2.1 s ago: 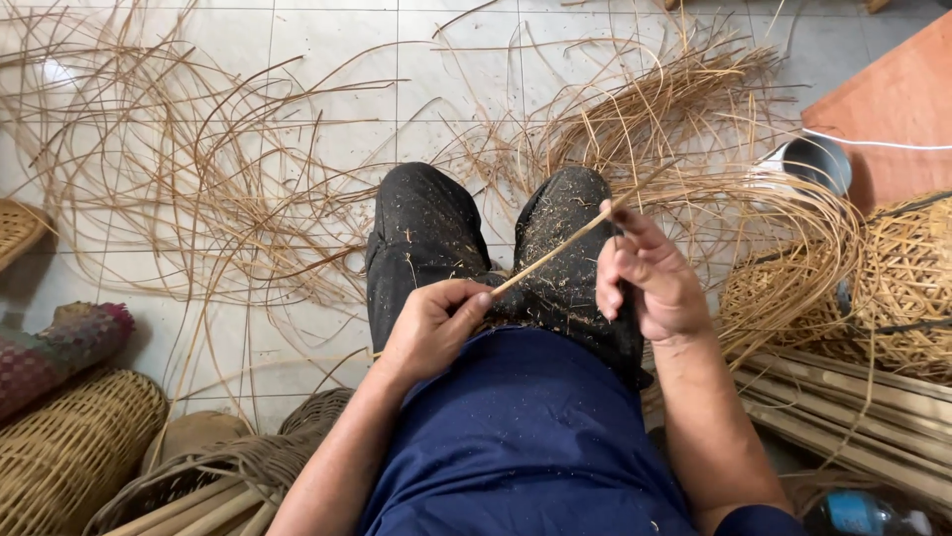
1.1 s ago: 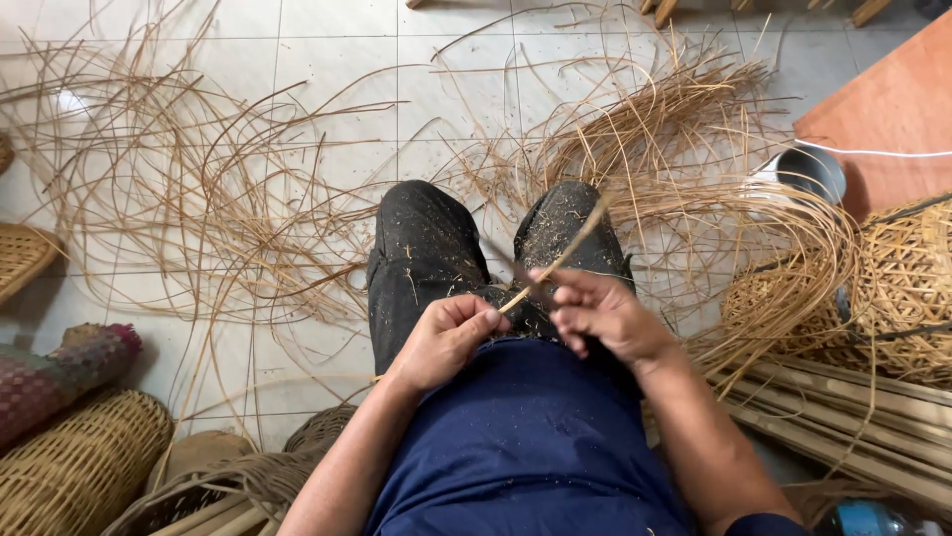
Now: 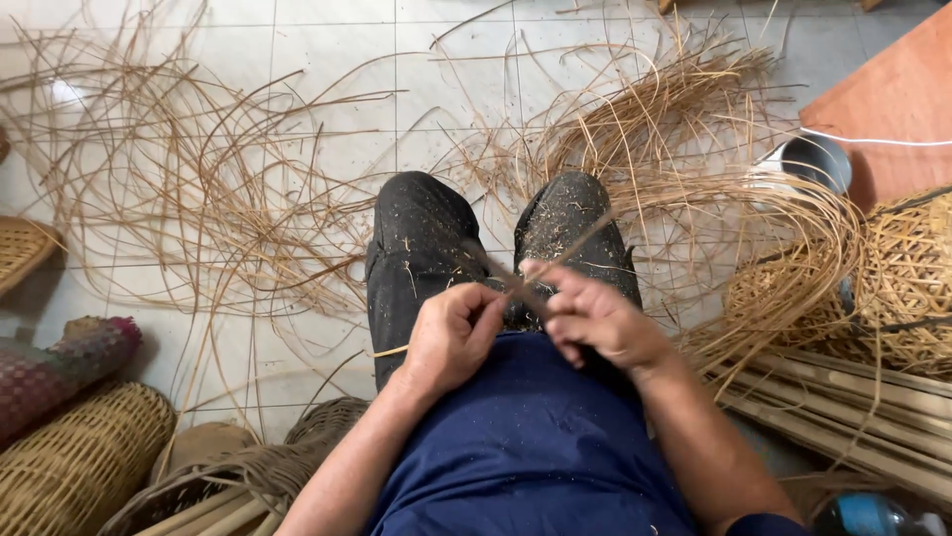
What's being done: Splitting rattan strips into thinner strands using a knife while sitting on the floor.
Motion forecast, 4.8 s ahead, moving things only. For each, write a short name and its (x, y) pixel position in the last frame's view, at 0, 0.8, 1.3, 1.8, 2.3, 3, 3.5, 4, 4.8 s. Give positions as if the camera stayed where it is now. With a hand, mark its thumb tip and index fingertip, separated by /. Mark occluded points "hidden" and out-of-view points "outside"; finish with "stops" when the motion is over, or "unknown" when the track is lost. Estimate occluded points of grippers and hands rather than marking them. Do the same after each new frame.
knife with dark handle: (527, 295) (536, 299) (529, 292) (522, 288) (509, 289) (507, 286) (628, 266) (509, 299) (664, 294)
long thin rattan strip: (553, 262) (558, 278) (566, 261) (553, 269) (542, 259) (535, 256) (541, 263) (549, 257) (538, 240)
left hand: (502, 306)/(502, 310) (505, 316)/(508, 331) (508, 313)/(513, 320) (508, 314)/(518, 310) (521, 305)/(527, 303) (507, 299)/(511, 305) (494, 305)/(504, 289) (501, 308)/(512, 296) (487, 299)/(498, 286)
right hand: (557, 319)/(534, 266) (561, 308)/(547, 275) (559, 316)/(538, 272) (541, 313)/(523, 269) (526, 313)/(511, 267) (514, 309)/(534, 269) (621, 246)/(613, 251) (536, 321)/(520, 265) (662, 239)/(648, 219)

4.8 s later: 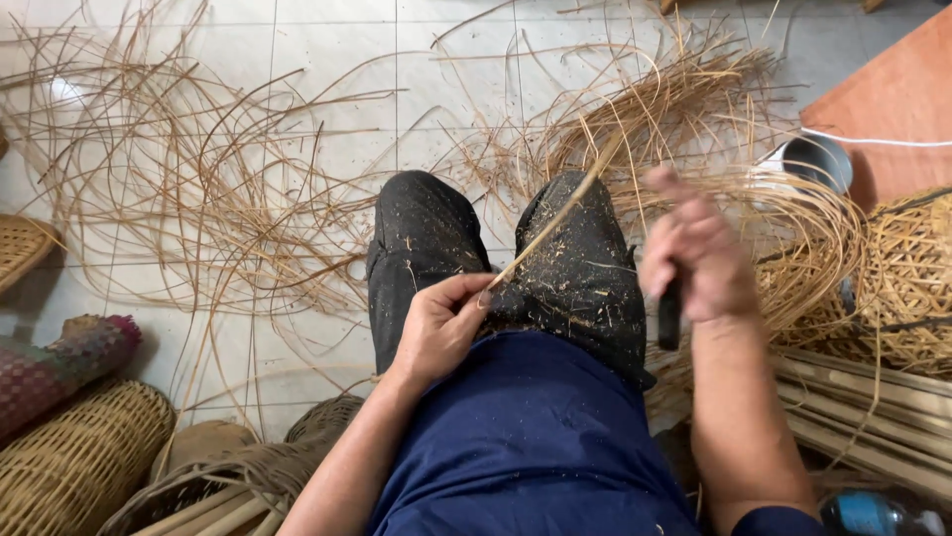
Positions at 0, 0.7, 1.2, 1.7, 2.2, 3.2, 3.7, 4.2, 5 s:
knife with dark handle: (669, 290) (525, 295) (664, 295) (585, 265) (639, 275) (651, 273) (586, 271) (573, 254) (510, 286)
long thin rattan strip: (541, 237) (572, 262) (552, 230) (553, 257) (552, 254) (559, 265) (544, 259) (552, 268) (544, 251)
left hand: (491, 296)/(502, 283) (505, 305)/(510, 303) (490, 300)/(498, 303) (506, 301)/(512, 310) (506, 303)/(509, 305) (500, 311)/(505, 314) (498, 300)/(507, 303) (502, 307)/(511, 311) (516, 300)/(521, 310)
right hand: (667, 235)/(653, 215) (553, 312)/(534, 269) (659, 246)/(641, 203) (578, 283)/(562, 236) (632, 241)/(605, 202) (645, 230)/(639, 187) (582, 277)/(567, 235) (581, 276)/(565, 239) (534, 312)/(518, 270)

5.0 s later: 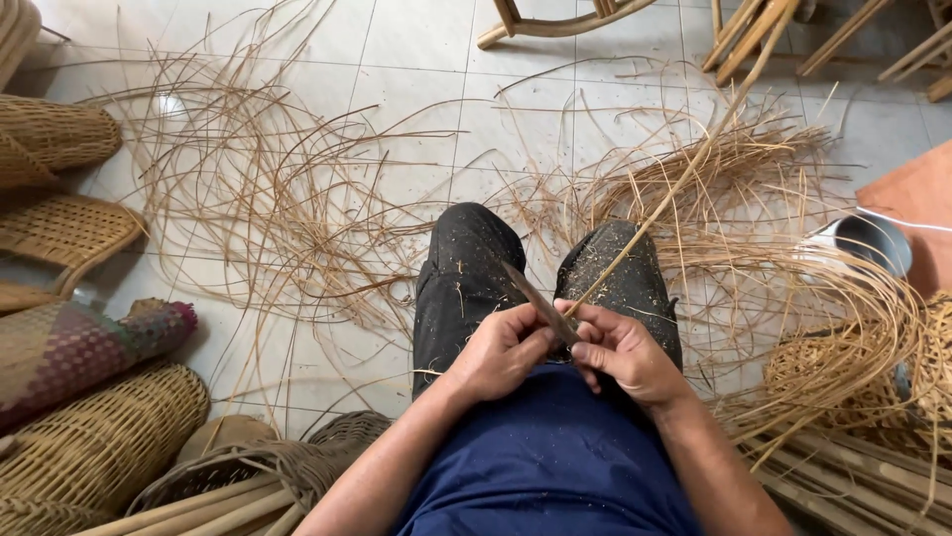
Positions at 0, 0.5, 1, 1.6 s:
right hand: (574, 345)/(562, 302) (567, 348)/(565, 303) (557, 342)/(570, 306) (564, 354)/(559, 325)

